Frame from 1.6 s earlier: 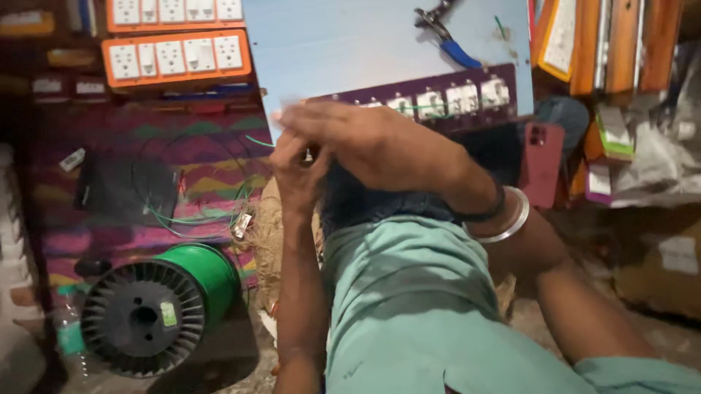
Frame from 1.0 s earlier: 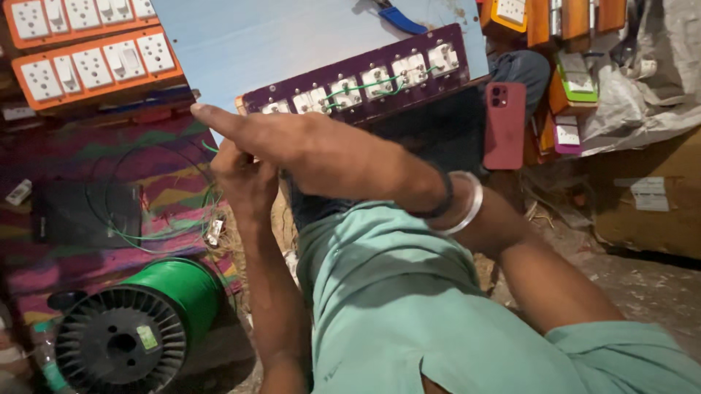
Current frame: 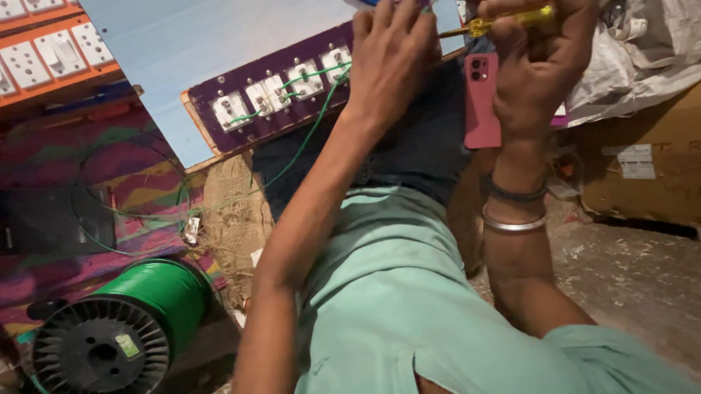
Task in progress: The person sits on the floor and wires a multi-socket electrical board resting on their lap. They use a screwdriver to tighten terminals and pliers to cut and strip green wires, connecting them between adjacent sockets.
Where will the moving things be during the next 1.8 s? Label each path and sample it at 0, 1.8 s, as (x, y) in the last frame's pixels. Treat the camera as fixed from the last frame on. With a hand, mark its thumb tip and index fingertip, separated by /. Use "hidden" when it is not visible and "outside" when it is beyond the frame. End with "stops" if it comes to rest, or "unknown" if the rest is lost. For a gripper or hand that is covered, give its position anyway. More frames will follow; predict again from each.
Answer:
yellow screwdriver: (495, 23) (453, 22)
left hand: (435, 48)/(429, 17) (392, 63)/(406, 35)
right hand: (499, 34)/outside (471, 12)/(480, 8)

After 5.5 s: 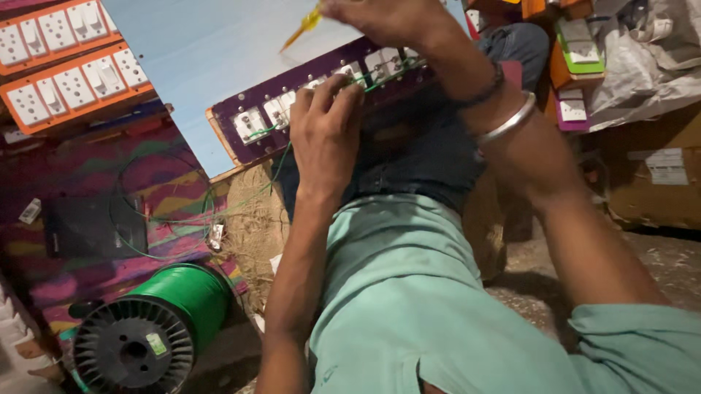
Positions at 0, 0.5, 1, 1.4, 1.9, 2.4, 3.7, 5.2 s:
blue-handled wire stripper pliers: hidden hidden (456, 26) (386, 121) (386, 123) (391, 137) (471, 85) hidden
long green wire: (283, 159) (280, 172) (276, 173) (281, 170) (280, 170) (349, 100) (302, 138) (306, 131)
left hand: (361, 96)/(358, 86) (355, 100)/(357, 86) (351, 97)/(352, 85) (358, 94)/(350, 89) (356, 96)/(348, 90) (349, 112)/(353, 103) (384, 90)/(381, 76) (455, 70)/(413, 27)

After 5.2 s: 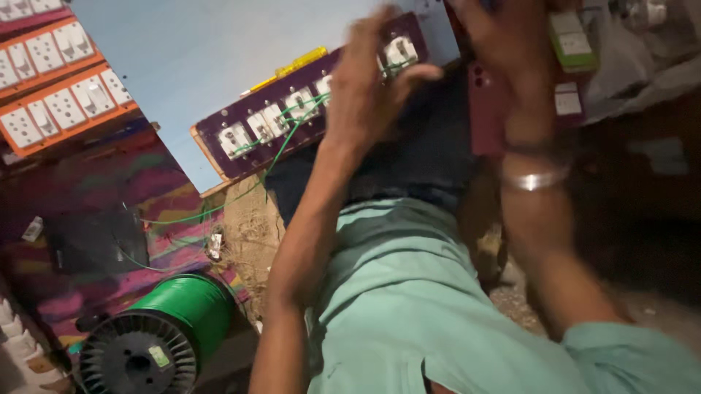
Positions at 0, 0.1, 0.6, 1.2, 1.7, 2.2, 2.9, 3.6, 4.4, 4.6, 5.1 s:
yellow screwdriver: (287, 70) (287, 70) (279, 70) (309, 81) (349, 97) (330, 87) (285, 98) (291, 67) (378, 62) (392, 61) (395, 105)
long green wire: (285, 144) (284, 160) (270, 173) (264, 174) (267, 179) (267, 172) (268, 170) (262, 167) (260, 165) (264, 171) (293, 139)
left hand: (431, 77)/(386, 36) (366, 55)/(345, 32) (346, 99)/(330, 91) (346, 89)/(323, 85) (345, 89)/(322, 87) (343, 92)/(327, 84) (341, 101)/(333, 82) (338, 96)/(328, 77) (327, 89)/(323, 74) (329, 95)/(330, 82) (277, 86)/(257, 59)
right hand: (470, 40)/outside (463, 42)/(479, 4) (298, 50)/(299, 35) (438, 26)/(436, 3) (395, 74)/(407, 53) (370, 75)/(380, 65) (334, 109)/(317, 68) (348, 71)/(333, 32) (402, 40)/(417, 32) (381, 63)/(387, 40) (380, 91)/(366, 72)

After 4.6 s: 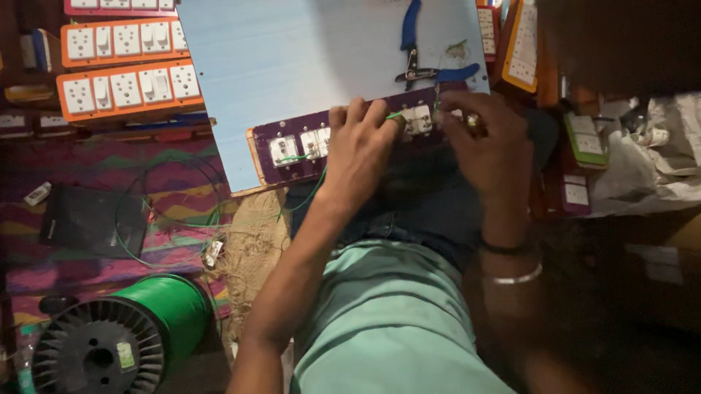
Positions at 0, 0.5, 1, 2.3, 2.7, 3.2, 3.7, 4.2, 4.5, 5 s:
yellow screwdriver: (471, 121) (462, 158) (443, 170) (435, 148) (437, 146) (443, 141) (441, 142) (440, 141) (454, 128) (462, 127)
long green wire: (313, 189) (350, 166) (391, 141) (311, 203) (320, 196) (331, 201) (332, 192) (328, 203) stops
left hand: (390, 136)/(394, 125) (358, 118)/(348, 92) (362, 131)/(363, 123) (384, 155)/(390, 139) (381, 158)/(394, 134) (397, 140)/(404, 128) (389, 147)/(395, 135) (408, 142)/(407, 126) stops
right hand: (445, 120)/(455, 103) (439, 143)/(433, 124) (424, 157)/(428, 145) (415, 138)/(418, 126) (418, 136)/(419, 120) (426, 129)/(423, 113) (429, 125)/(423, 115) (426, 135)/(423, 124) (431, 134)/(451, 100) (472, 121)/(496, 106)

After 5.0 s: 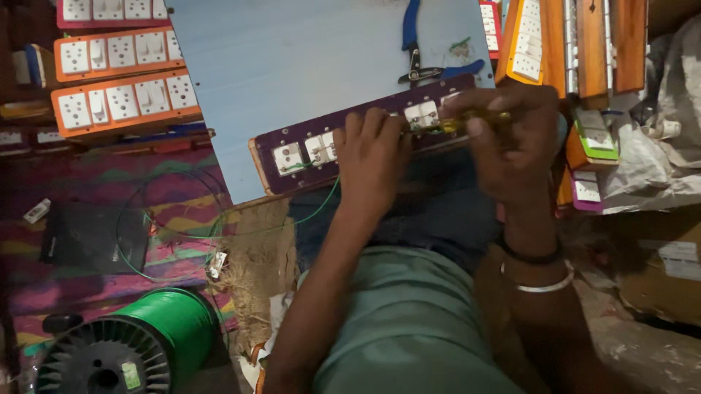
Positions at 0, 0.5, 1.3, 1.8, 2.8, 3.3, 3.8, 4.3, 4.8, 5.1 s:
yellow screwdriver: (462, 124) (450, 122) (428, 123) (433, 106) (420, 120) (415, 125) (424, 121) (437, 30) (362, 104) (362, 104)
blue-handled wire stripper pliers: (422, 61) (422, 61) (422, 61) (422, 61) (422, 61) (422, 61) (422, 61) (422, 61) (421, 46) (417, 25)
long green wire: (325, 201) (327, 199) (325, 205) (324, 197) (326, 203) (322, 197) (363, 153) (382, 143) stops
left hand: (407, 136)/(402, 126) (410, 136)/(404, 126) (411, 136)/(407, 130) (408, 135)/(404, 129) (407, 133)/(402, 126) (398, 137)/(397, 113) (347, 168)/(342, 160) (371, 153)/(367, 146) (363, 163)/(369, 151) (356, 159)/(369, 146)
right hand: (471, 117)/(496, 102) (470, 129)/(481, 94) (420, 134)/(412, 75) (421, 106)/(434, 25) (425, 126)/(423, 53) (439, 136)/(402, 97) (422, 129)/(415, 105) (447, 21)/(453, 7) (412, 66)/(400, 16) (415, 84)/outside

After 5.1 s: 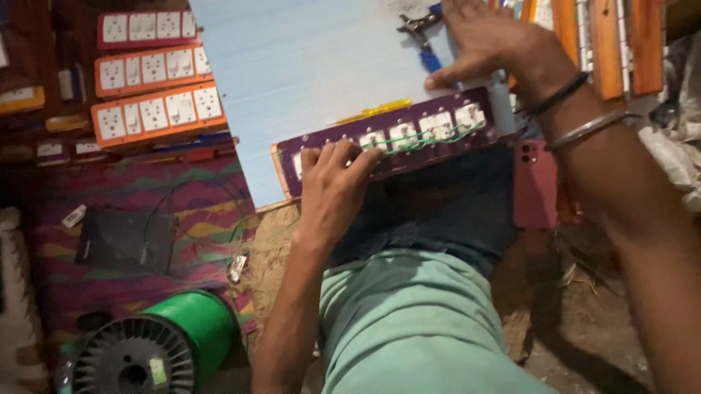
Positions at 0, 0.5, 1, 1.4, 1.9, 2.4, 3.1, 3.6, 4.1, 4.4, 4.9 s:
blue-handled wire stripper pliers: (425, 35) (421, 198) (402, 197) (408, 198) (417, 203) (427, 212) (479, 174) (474, 170) (467, 168) (465, 169) (644, 108)
long green wire: (390, 153) (384, 157) (383, 159) (383, 161) (376, 167) (386, 183) (367, 152) (338, 184) (339, 184) (338, 180) (331, 189)
left hand: (366, 166)/(378, 153) (369, 165)/(373, 156) (373, 165)/(368, 159) (372, 160)/(364, 155) (373, 176)/(381, 168) (392, 203)/(379, 194) (384, 169)/(388, 152) (430, 131)/(426, 118) (426, 144)/(426, 135) (419, 147)/(418, 141) (420, 149)/(420, 143)
right hand: (424, 92)/outside (420, 221)/(406, 179) (395, 219)/(378, 189) (396, 214)/(391, 196) (405, 218)/(401, 165) (421, 228)/(409, 188) (454, 188)/(462, 149) (454, 187)/(467, 140) (451, 185)/(458, 141) (456, 188)/(460, 153) (571, 106)/(605, 65)

